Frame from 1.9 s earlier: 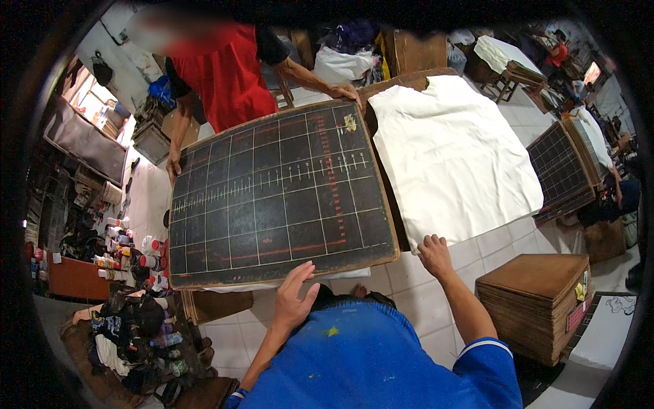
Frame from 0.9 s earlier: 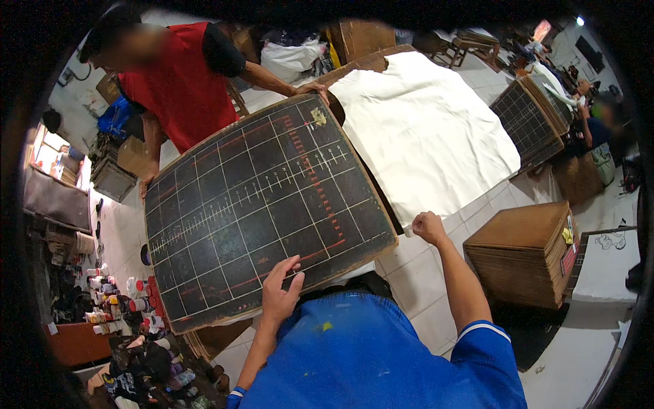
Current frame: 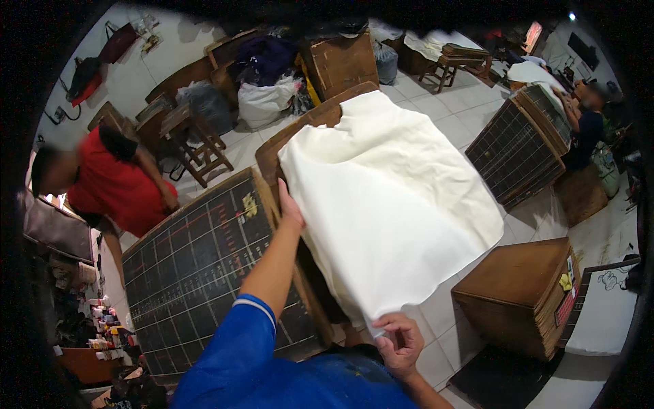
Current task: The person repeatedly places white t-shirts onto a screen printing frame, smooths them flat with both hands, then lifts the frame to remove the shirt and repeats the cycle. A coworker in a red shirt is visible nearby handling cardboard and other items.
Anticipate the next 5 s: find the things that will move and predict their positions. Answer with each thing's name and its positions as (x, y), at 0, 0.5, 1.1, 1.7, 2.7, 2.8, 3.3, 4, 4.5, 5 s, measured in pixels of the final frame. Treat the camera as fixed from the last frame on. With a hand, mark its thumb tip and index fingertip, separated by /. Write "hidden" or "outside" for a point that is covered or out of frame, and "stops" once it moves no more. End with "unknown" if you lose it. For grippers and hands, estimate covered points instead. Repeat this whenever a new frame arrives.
white t-shirt panel: (373, 220) (387, 192) (203, 195) (171, 260) (142, 261) (147, 269) (182, 284) (138, 189) (153, 262) (180, 281)
left hand: (282, 177)/(310, 174) (367, 130)/(380, 132) (60, 278)/(59, 268) (55, 311)/(60, 304) (83, 313)/(83, 305) (94, 318)/(93, 311) (155, 330)/(161, 330) (62, 237)/(68, 235) (122, 313)/(126, 308) (153, 327)/(159, 327)
right hand: (378, 335)/(388, 328) (395, 320)/(386, 311) (602, 332)/(624, 215) (137, 28)/(161, 22) (235, 158)/(240, 152) (250, 185)/(254, 178) (289, 277)/(288, 277) (163, 111)/(166, 116) (248, 231)/(248, 238) (274, 265)/(288, 270)

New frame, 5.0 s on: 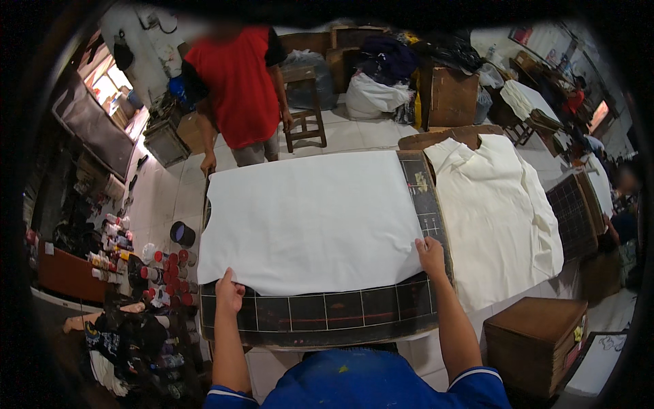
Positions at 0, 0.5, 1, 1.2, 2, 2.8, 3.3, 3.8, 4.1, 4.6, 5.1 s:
white t-shirt panel: (312, 225) (316, 238) (318, 243) (318, 245) (319, 256) (317, 260) stops
left hand: (227, 267)/(234, 270) (218, 300)/(226, 299) (218, 307)/(228, 305) (217, 314)/(229, 312) (216, 327)/(227, 327) (219, 332)/(231, 331) (237, 333)/(240, 333) (240, 335)/(243, 335) stops
right hand: (417, 241)/(425, 250) (424, 281)/(431, 291) (426, 281)/(429, 289) (427, 288)/(430, 297) (428, 305)/(431, 315) (427, 309)/(432, 318) stops

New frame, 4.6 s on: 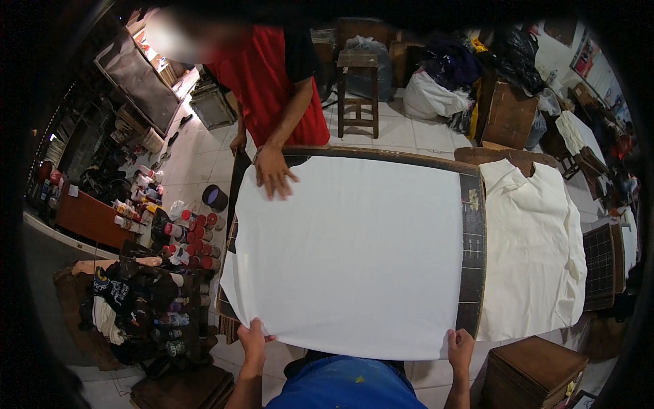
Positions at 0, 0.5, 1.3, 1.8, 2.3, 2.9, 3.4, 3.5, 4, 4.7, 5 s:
white t-shirt panel: (347, 257) (348, 256) (349, 255) (361, 252) (364, 256) (356, 250) (355, 249) (353, 250) (351, 255) (347, 261) (346, 260)
left hand: (257, 319)/(258, 315) (256, 319)/(258, 316) (256, 317)/(259, 316) (272, 330)/(270, 334) (265, 328)/(267, 333) (265, 328)/(268, 332) (269, 332)/(271, 334) (270, 333)/(271, 335) (270, 335)/(271, 339) (270, 343)/(271, 345) (273, 343)/(274, 346)
right hand: (452, 331)/(454, 340) (451, 330)/(453, 341) (449, 331)/(452, 340) (446, 346)/(447, 350) (447, 346)/(450, 353) (468, 281)/(480, 265) (447, 261)/(459, 243) (452, 255)/(465, 238) (443, 212)/(461, 196) (399, 231)/(393, 207) (384, 208)/(374, 186)

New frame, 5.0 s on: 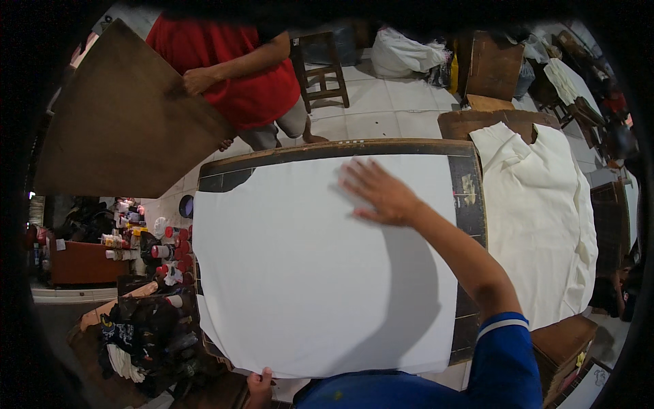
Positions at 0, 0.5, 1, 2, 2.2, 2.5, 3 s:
white t-shirt panel: (327, 266) (328, 268) (328, 262) (330, 265) (329, 273) (318, 284) (289, 277)
left hand: (268, 368)/(271, 368) (270, 368)/(273, 371) (265, 363)/(268, 362) (267, 353)/(271, 350) (274, 359)/(277, 358) (268, 366)/(272, 367) (217, 318)/(210, 317)
right hand: (353, 218)/(336, 192) (302, 216)/(288, 187) (296, 216)/(294, 186) (413, 332)/(433, 309) (363, 336)/(371, 308) (298, 379)/(279, 361) (271, 319)/(260, 289)

